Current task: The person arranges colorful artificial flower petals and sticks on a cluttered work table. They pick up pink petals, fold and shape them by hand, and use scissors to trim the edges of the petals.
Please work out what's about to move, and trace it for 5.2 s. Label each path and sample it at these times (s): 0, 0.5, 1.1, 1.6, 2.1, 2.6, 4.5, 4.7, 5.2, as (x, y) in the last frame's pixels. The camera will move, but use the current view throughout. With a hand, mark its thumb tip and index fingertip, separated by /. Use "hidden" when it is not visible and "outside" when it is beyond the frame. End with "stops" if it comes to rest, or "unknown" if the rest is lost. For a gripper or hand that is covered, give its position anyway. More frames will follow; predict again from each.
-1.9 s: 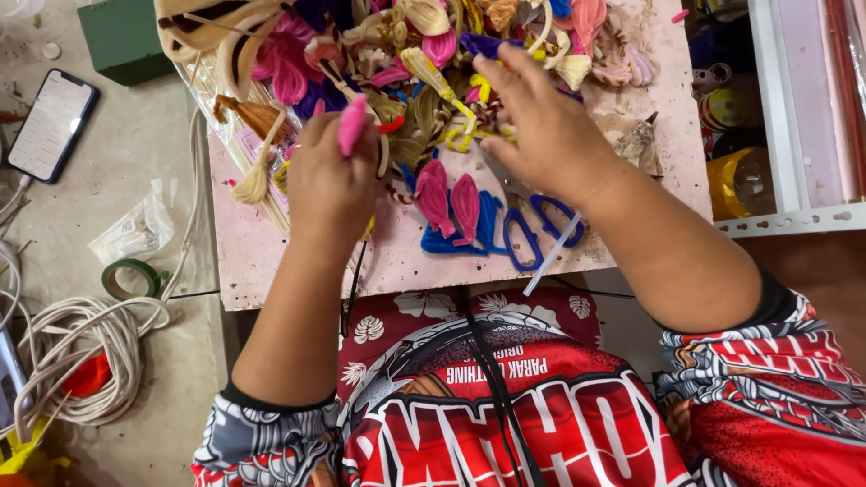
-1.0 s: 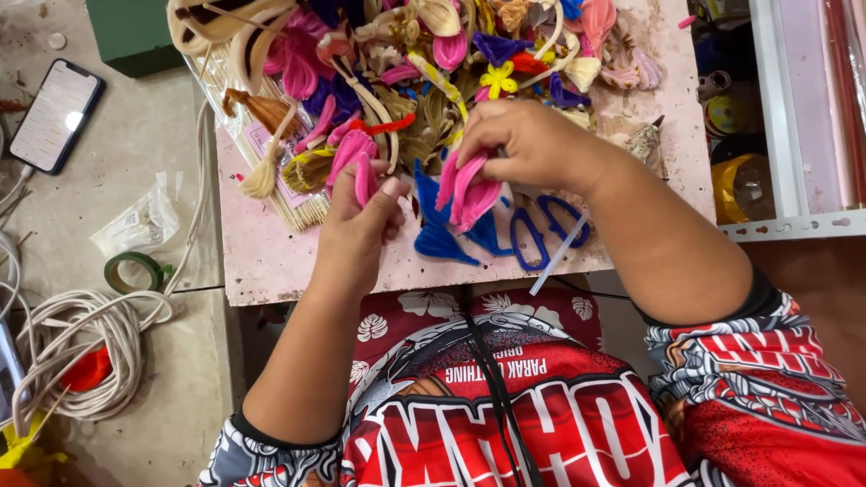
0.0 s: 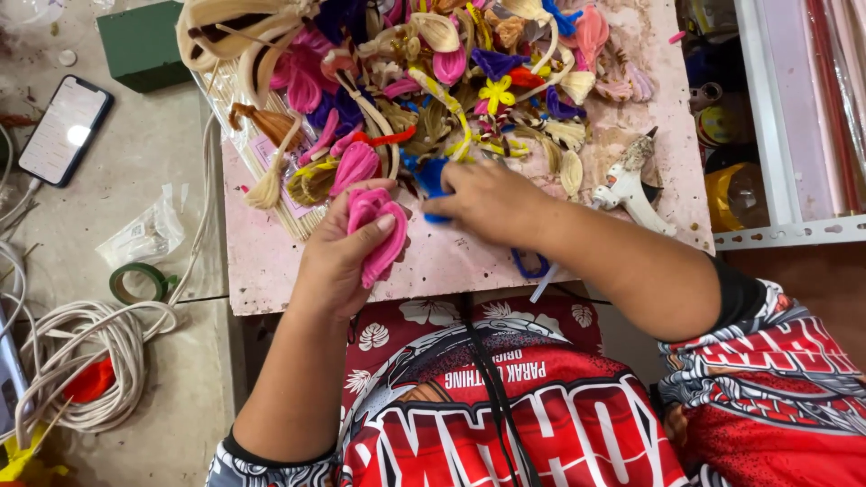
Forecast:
pink petal: (374, 230) (423, 229) (457, 212) (446, 207) (423, 192) (428, 203) (435, 208) stops
pink petal: (383, 238) (431, 239) (466, 220) (455, 220) (455, 210) (453, 226) stops
pink petal: (387, 248) (435, 248) (468, 230) (460, 232) (458, 238) (462, 250) stops
bunch of blue petals: (434, 185) (452, 161) stops
pink petal: (449, 65) (440, 67) (473, 22) (505, 86) (506, 185) (476, 152) stops
left hand: (389, 220)/(385, 184) (436, 223)/(430, 201) (470, 206)/(465, 179) (461, 209)/(450, 172) (435, 202)/(415, 165) (434, 219)/(425, 172) (459, 249)/(443, 242) stops
right hand: (454, 224)/(426, 211) (450, 97)/(459, 90) (480, 32)/(480, 23) (531, 79)/(525, 55) (527, 193)/(527, 140) (511, 212)/(506, 159) (436, 7)/(421, 1) (446, 19)/(436, 7) (473, 3)/outside

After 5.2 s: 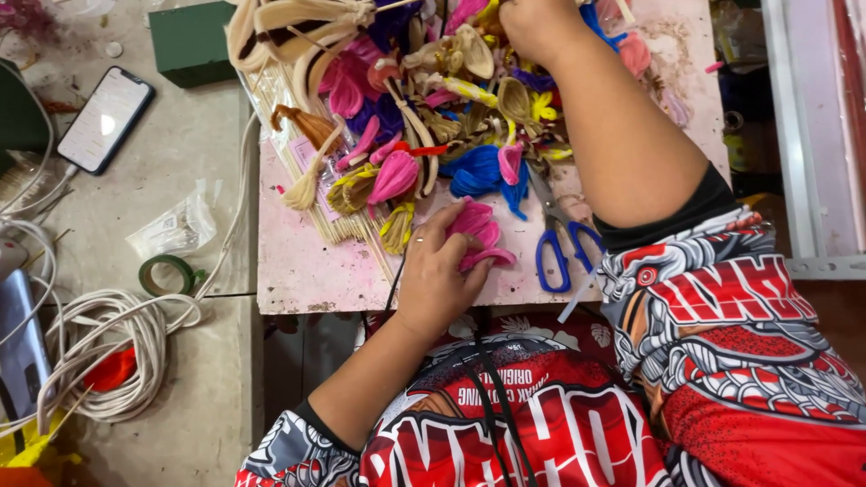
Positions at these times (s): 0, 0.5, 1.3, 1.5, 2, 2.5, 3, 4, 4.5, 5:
curved pink petal: hidden (529, 50) (505, 130) stops
cupped pink petal: hidden hidden (473, 51) (494, 33) (539, 17) (577, 35) (597, 55) (539, 329) (543, 348) (541, 354)
left hand: (489, 259)/(475, 249) (491, 258)/(475, 251) (489, 255)/(474, 245) (488, 256)/(474, 247) (489, 254)/(476, 244) (485, 248)/(477, 237) (482, 260)/(497, 240) (550, 337)/(534, 326) (544, 345)/(529, 342) (550, 342)/(528, 334)
right hand: (515, 17)/(523, 14) (527, 50)/(540, 25) (473, 64)/(478, 49) (491, 30)/(501, 40) (542, 31)/(550, 27) (600, 22)/(592, 40) (629, 51)/(614, 46) (538, 356)/(542, 355) (546, 365)/(542, 393) (538, 369)/(536, 396)

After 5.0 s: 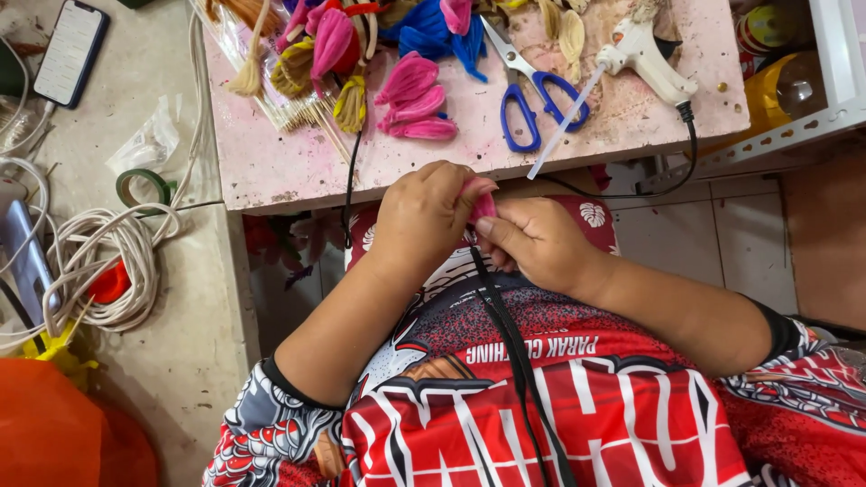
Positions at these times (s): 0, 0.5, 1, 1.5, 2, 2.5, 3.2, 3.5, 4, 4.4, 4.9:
cupped pink petal: (482, 204) (479, 195) (477, 197) (480, 196) (475, 203) (461, 189) (461, 183) (462, 184) (472, 191) (470, 187) (474, 185)
left hand: (486, 186)/(468, 186) (480, 186)/(463, 186) (462, 178)/(466, 173) (479, 192)/(464, 187) (462, 190)/(455, 178) (466, 167)/(440, 171) (486, 188)/(474, 156) (488, 190)/(476, 158) (496, 188)/(490, 180) (495, 189)/(484, 188) (488, 191)/(468, 179)
right hand: (480, 220)/(484, 251) (481, 216)/(484, 249) (485, 218)/(483, 250) (484, 221)/(482, 252) (485, 223)/(484, 254) (474, 220)/(462, 241) (472, 225)/(474, 245) (472, 224)/(474, 242) (487, 221)/(471, 236) (481, 221)/(476, 243) (484, 220)/(479, 246)

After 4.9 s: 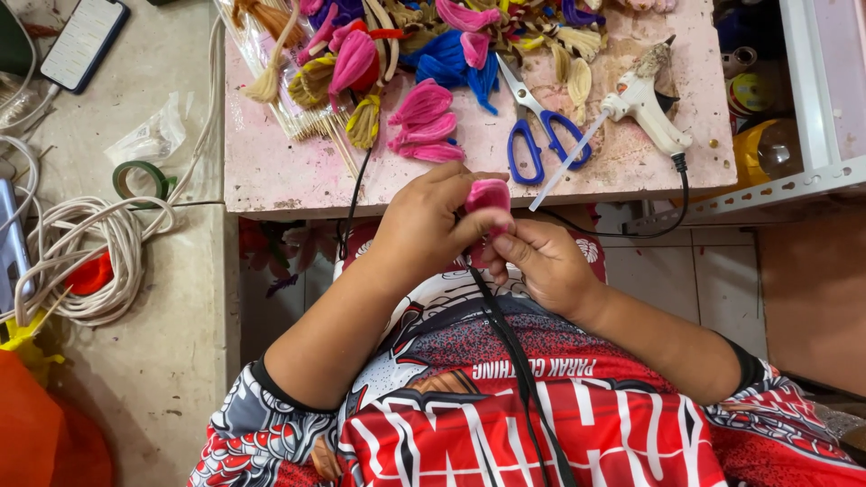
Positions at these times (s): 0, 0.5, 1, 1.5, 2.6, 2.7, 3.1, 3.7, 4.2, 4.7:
cupped pink petal: (489, 203) (489, 210) (497, 210) (495, 217) (486, 219) (493, 210) (495, 207) (515, 193) (520, 194) (505, 227)
left hand: (503, 210)/(483, 197) (485, 203)/(479, 191) (502, 215)/(485, 207) (501, 219)/(497, 183) (471, 202)/(488, 163) (454, 176)/(478, 137) (507, 197)/(504, 159) (528, 215)/(519, 210) (521, 214)/(506, 214) (508, 223)/(507, 187)
right hand: (494, 238)/(486, 262) (503, 240)/(496, 268) (496, 232)/(492, 260) (497, 238)/(486, 259) (505, 247)/(496, 237) (508, 242)/(502, 234) (498, 237)/(502, 226) (517, 223)/(515, 224) (518, 229)/(518, 230) (528, 226)/(505, 233)

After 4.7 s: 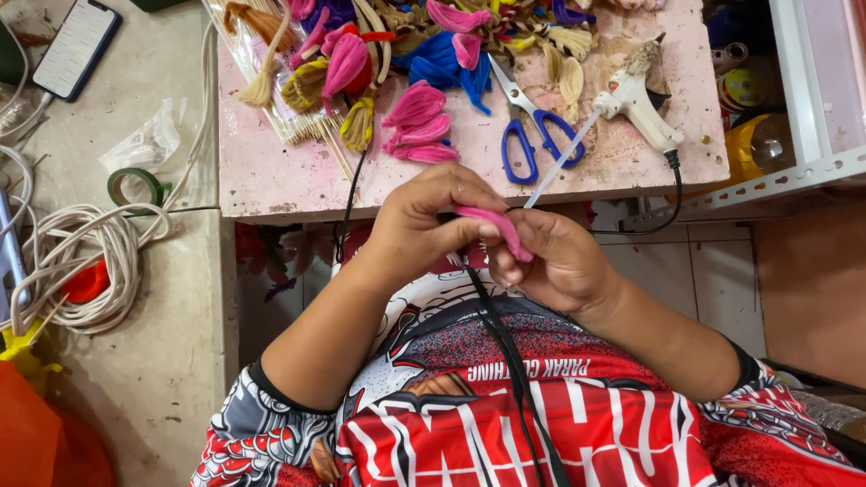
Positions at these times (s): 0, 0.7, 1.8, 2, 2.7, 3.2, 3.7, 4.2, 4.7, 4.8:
cupped pink petal: (498, 227) (495, 204) (496, 199) (498, 205) (504, 204) (498, 201) (502, 203) (506, 187) (533, 193) (537, 190)
left hand: (500, 223)/(499, 188) (501, 201)/(503, 197) (518, 211)/(513, 161) (509, 200)/(498, 188) (490, 212)/(491, 197) (501, 205)/(493, 195) (507, 190)/(498, 184) (486, 181)/(495, 168) (515, 222)/(509, 205) (522, 225)/(516, 217)
right hand: (520, 226)/(499, 234) (504, 222)/(491, 250) (509, 226)/(492, 243) (503, 229)/(487, 245) (504, 224)/(503, 244) (501, 225)/(493, 244) (496, 224)/(485, 242) (504, 213)/(489, 228) (523, 188)/(530, 172) (535, 175)/(542, 162)

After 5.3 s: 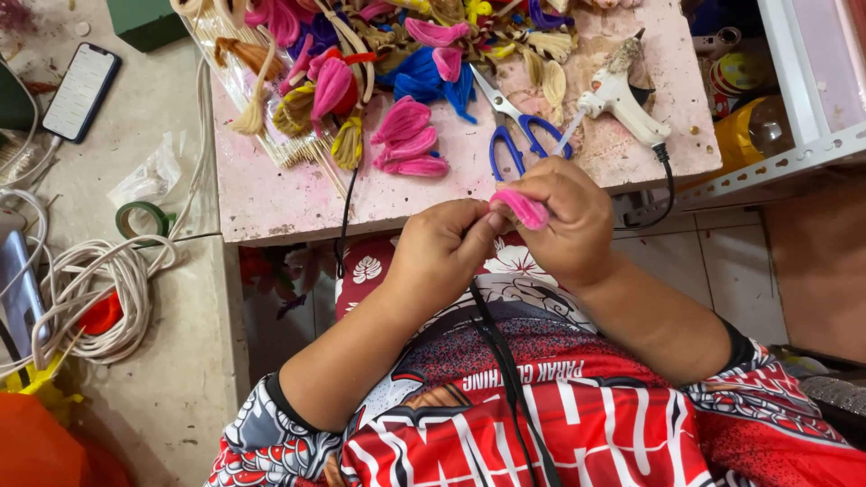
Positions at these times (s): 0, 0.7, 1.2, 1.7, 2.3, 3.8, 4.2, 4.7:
pink petal: (401, 120) (401, 120) (401, 120) (401, 120) (401, 120) (401, 120) (403, 119) (376, 103)
cupped pink petal: (520, 208) (523, 197) (522, 176) (516, 180) (483, 197) (479, 122) (464, 116) (452, 128)
left hand: (495, 213)/(503, 222) (495, 213)/(489, 219) (496, 208)/(498, 214) (490, 208)/(488, 223) (472, 217)/(480, 246) (430, 200)/(428, 194) (405, 161)/(403, 148) (373, 125)/(378, 119)
right hand: (494, 197)/(501, 192) (494, 183)/(505, 181) (496, 173)/(503, 170) (497, 176)/(500, 167) (496, 220)/(513, 126) (503, 151)/(485, 85) (474, 142)/(466, 81) (498, 144)/(510, 88)

